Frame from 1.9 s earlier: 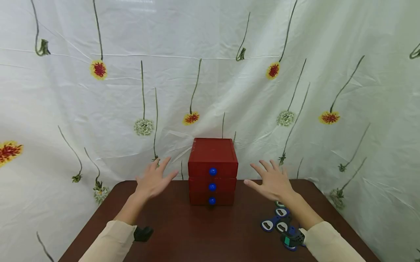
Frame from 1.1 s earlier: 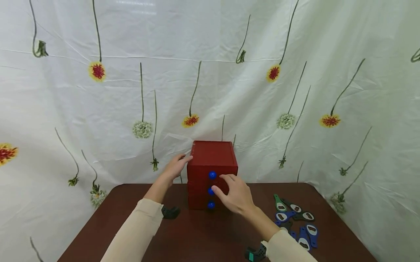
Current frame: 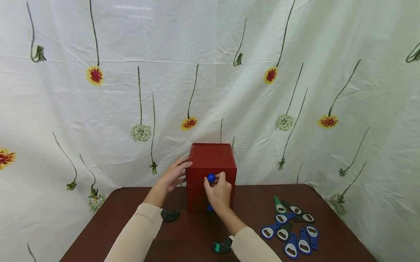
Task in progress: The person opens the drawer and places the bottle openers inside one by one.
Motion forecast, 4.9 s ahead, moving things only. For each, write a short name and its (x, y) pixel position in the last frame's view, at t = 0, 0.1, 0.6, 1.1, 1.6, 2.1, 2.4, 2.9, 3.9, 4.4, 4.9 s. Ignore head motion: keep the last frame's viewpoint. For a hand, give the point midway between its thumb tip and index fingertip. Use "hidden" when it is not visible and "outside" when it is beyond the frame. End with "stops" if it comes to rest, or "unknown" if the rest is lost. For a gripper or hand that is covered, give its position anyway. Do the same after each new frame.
red top drawer with blue knob: (211, 176) (211, 176) (211, 178) (211, 180) (211, 182) (210, 184) (211, 184) (212, 187) (211, 193) (212, 196) (211, 199)
right hand: (201, 178) (201, 178) (201, 181) (201, 185) (201, 189) (200, 192) (201, 194) (201, 198) (201, 208) (201, 214) (201, 217)

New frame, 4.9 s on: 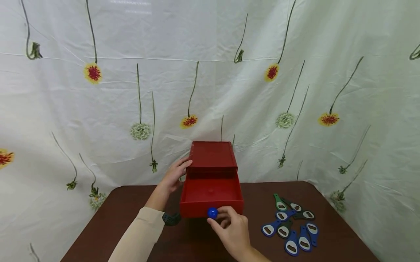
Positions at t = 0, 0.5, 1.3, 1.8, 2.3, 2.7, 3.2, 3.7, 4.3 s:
blue bottle opener: (270, 229) (270, 229) (270, 229) (270, 229) (271, 228) (270, 227) (268, 224) (267, 207) (259, 182)
right hand: (203, 216) (212, 218) (250, 207) (253, 217) (257, 229) (255, 228) (254, 224) (252, 208) (246, 184)

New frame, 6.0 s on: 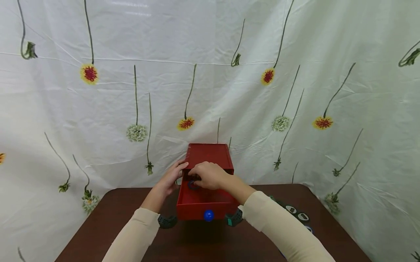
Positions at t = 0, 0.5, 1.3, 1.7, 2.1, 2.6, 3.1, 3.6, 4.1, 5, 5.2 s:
right hand: (183, 181) (188, 179) (210, 178) (219, 181) (224, 180) (235, 186) (248, 196) (256, 213) (263, 226) (265, 234) (265, 234)

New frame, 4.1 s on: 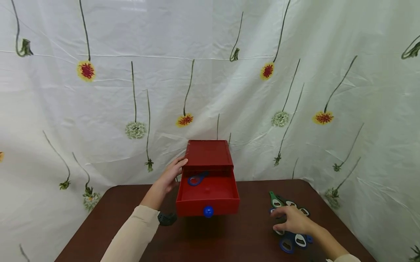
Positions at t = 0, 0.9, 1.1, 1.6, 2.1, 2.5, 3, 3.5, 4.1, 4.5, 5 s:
black bottle opener: (280, 230) (280, 226) (280, 226) (275, 221) (270, 202) (266, 189) (255, 174) (233, 171) (209, 179) (206, 182) (210, 181)
right hand: (263, 222) (265, 229) (265, 229) (261, 222) (256, 204) (252, 191) (241, 177) (220, 174) (197, 181) (193, 185) (196, 179)

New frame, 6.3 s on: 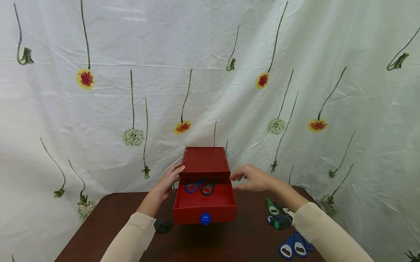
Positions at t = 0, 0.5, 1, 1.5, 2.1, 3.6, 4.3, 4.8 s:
blue bottle opener: (287, 249) (287, 249) (287, 249) (287, 249) (285, 247) (280, 243) (273, 226) (265, 202)
right hand: (224, 183) (233, 188) (244, 201) (253, 221) (267, 245) (267, 244) (260, 226) (251, 204)

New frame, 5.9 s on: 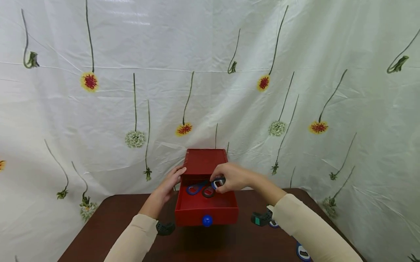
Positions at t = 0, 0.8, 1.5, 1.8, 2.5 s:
blue bottle opener: (219, 184) (211, 202) stops
right hand: (206, 186) (194, 186) (197, 187) (201, 188) (205, 203)

